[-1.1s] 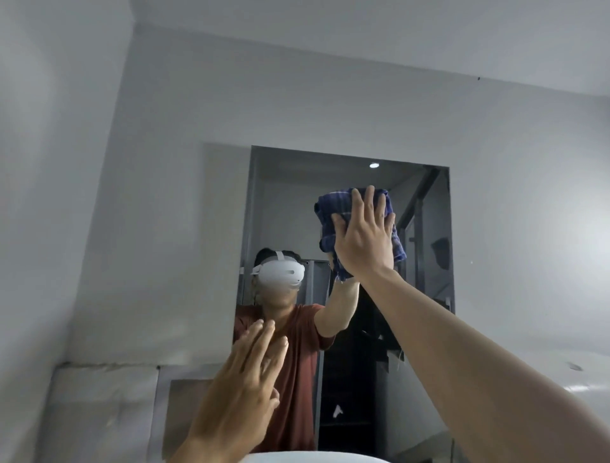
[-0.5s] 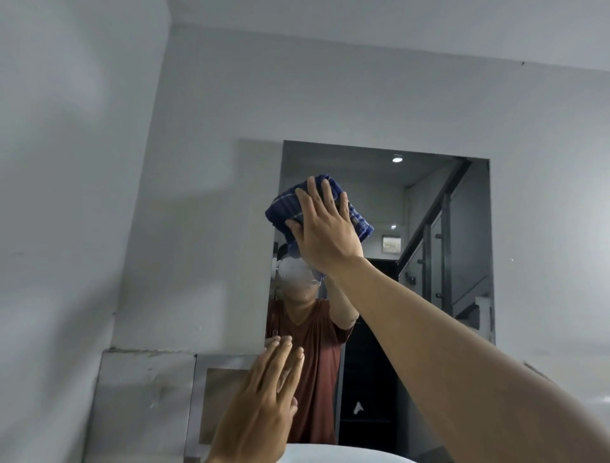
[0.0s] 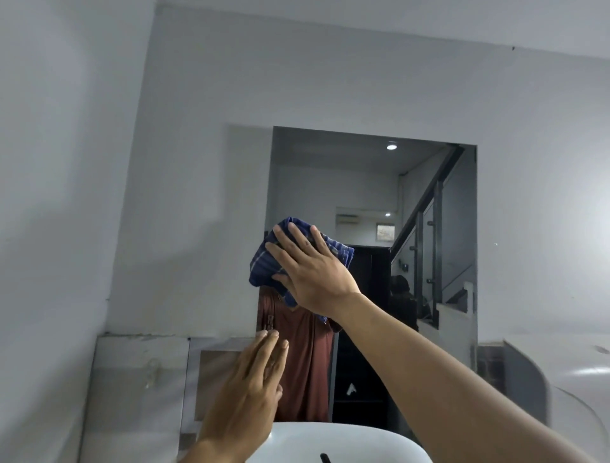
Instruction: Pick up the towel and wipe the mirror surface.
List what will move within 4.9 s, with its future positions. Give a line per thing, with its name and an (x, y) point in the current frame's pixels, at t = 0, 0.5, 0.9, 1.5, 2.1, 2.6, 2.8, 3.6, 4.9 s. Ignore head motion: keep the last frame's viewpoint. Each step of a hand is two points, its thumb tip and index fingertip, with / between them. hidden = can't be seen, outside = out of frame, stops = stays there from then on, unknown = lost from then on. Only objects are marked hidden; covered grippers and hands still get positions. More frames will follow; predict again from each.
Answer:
blue plaid towel: (297, 260) (348, 263) (400, 261) (442, 291) (411, 307) (343, 279) (327, 291) (305, 352) (436, 385)
left hand: (282, 389)/(279, 343) (291, 346)/(285, 304) (293, 325)/(293, 276) (292, 322)/(294, 273) (283, 307)/(299, 232) (281, 306)/(285, 232) (269, 272)/(283, 231) (286, 280)/(296, 232) (297, 327)/(300, 266)
right hand: (278, 273)/(274, 241) (324, 270)/(329, 237) (381, 256)/(389, 227) (429, 276)/(447, 252) (394, 292)/(418, 270) (319, 277)/(328, 248) (303, 295)/(309, 265) (285, 372)/(275, 339) (427, 371)/(444, 344)

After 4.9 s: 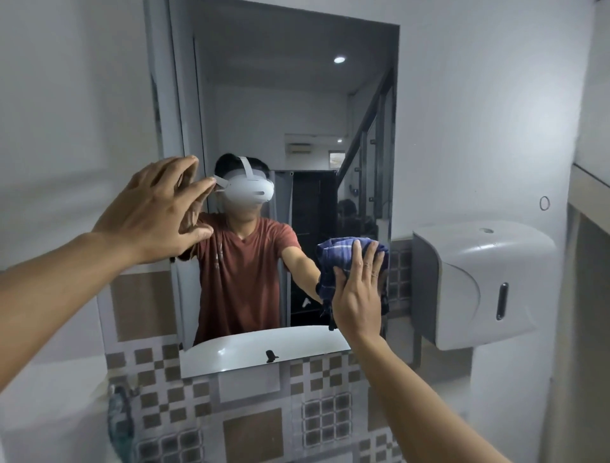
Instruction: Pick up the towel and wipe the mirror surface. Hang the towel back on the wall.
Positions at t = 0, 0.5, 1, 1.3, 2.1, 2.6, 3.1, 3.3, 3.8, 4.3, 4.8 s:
blue plaid towel: (352, 277) (261, 273) (214, 320) (268, 314) (360, 319) (313, 340) (218, 360) (205, 388) (170, 388) (75, 379) (31, 333)
left hand: (210, 239)/(206, 175) (210, 227)/(211, 162) (210, 226)/(211, 168) (215, 260)/(214, 201) (216, 267)/(216, 216) (216, 267)/(216, 216) (215, 264)/(216, 216) (210, 261)/(215, 218) (145, 315)/(167, 310) (65, 314)/(73, 320) (8, 281)/(8, 279)
right hand: (343, 266)/(360, 242) (240, 283)/(243, 252) (205, 345)/(181, 320) (256, 341)/(240, 303) (350, 313)/(371, 285) (299, 350)/(305, 316) (206, 386)/(183, 365) (191, 415)/(171, 402) (175, 356)/(169, 341) (138, 310)/(105, 309) (96, 285)/(48, 272)

